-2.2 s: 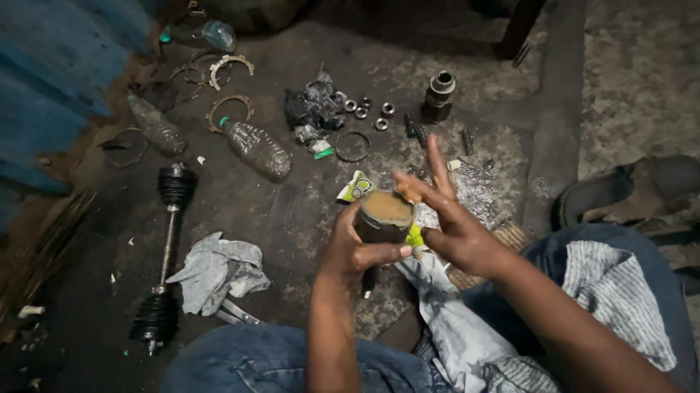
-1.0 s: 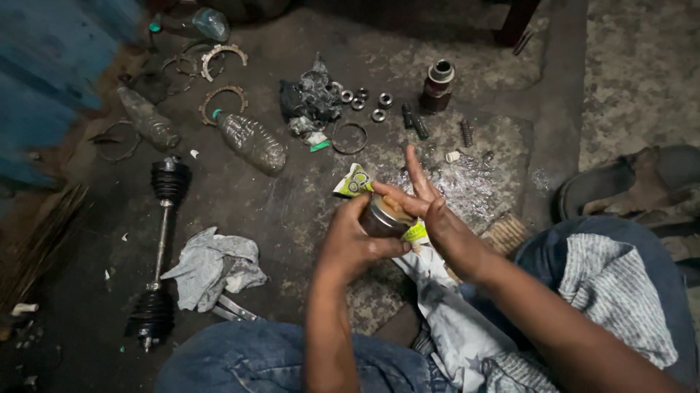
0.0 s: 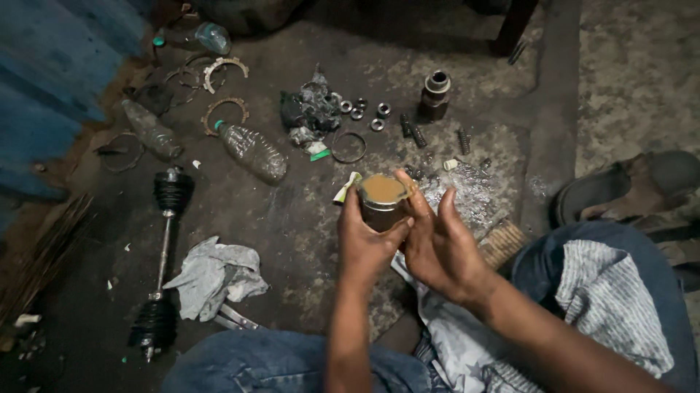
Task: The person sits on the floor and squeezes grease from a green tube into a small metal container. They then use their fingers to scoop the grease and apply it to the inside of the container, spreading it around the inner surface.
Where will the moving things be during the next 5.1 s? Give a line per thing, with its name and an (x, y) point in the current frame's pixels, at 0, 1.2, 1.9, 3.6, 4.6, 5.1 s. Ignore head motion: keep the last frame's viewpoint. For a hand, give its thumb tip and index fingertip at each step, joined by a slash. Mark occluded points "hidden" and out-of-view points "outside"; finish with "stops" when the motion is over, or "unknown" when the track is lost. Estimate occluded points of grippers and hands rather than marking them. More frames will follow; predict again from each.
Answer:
grease-filled metal cup housing: (382, 201) (363, 205) (384, 205) (367, 205) (383, 206) (378, 211)
left hand: (412, 218)/(373, 180) (380, 232)/(367, 189) (388, 215)/(366, 184) (387, 225)/(366, 188) (392, 217)/(367, 180) (393, 219)/(364, 179)
right hand: (456, 187)/(390, 174) (423, 252)/(395, 208) (438, 193)/(376, 194) (471, 186)/(421, 151) (458, 222)/(407, 180) (418, 214)/(373, 196)

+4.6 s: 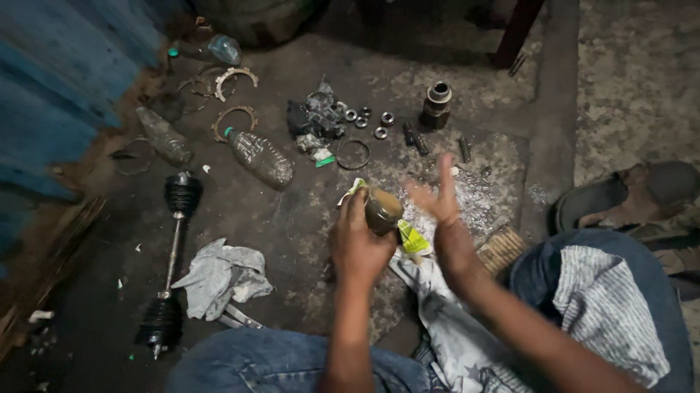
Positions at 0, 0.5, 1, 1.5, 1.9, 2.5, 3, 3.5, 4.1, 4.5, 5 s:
grease-filled metal cup housing: (382, 210) (377, 214) (378, 211) (347, 209) (375, 210) (378, 214) (364, 217) (370, 207) (363, 206) (345, 206) (352, 214)
left hand: (390, 220)/(367, 184) (392, 222)/(363, 183) (399, 223)/(375, 189) (377, 222)/(356, 191) (400, 223)/(374, 193) (402, 234)/(384, 201) (381, 235)/(374, 194) (394, 228)/(364, 189) (388, 222)/(356, 187) (371, 216)/(333, 187) (379, 225)/(349, 197)
right hand: (452, 223)/(405, 183) (415, 216)/(372, 199) (438, 197)/(392, 170) (395, 269)/(376, 210) (431, 200)/(385, 180) (455, 194)/(412, 156) (436, 248)/(396, 205) (405, 225)/(374, 196) (398, 258)/(382, 198) (454, 157)/(453, 127) (454, 139)/(466, 117)

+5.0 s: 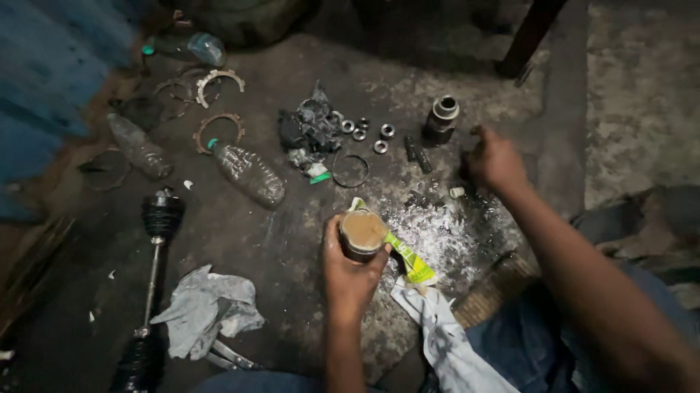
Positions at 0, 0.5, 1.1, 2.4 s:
grease-filled metal cup housing: (362, 235) (370, 230) (373, 229) (383, 233)
small dark coil spring: (465, 164) (450, 165) (459, 166) hidden
left hand: (390, 247)/(358, 218) (393, 240)/(360, 210) (392, 240)/(360, 209) (406, 244)/(377, 213)
right hand: (463, 154)/(475, 131) (447, 157)/(453, 145) (458, 158)/(466, 144) (381, 219)/(381, 207)

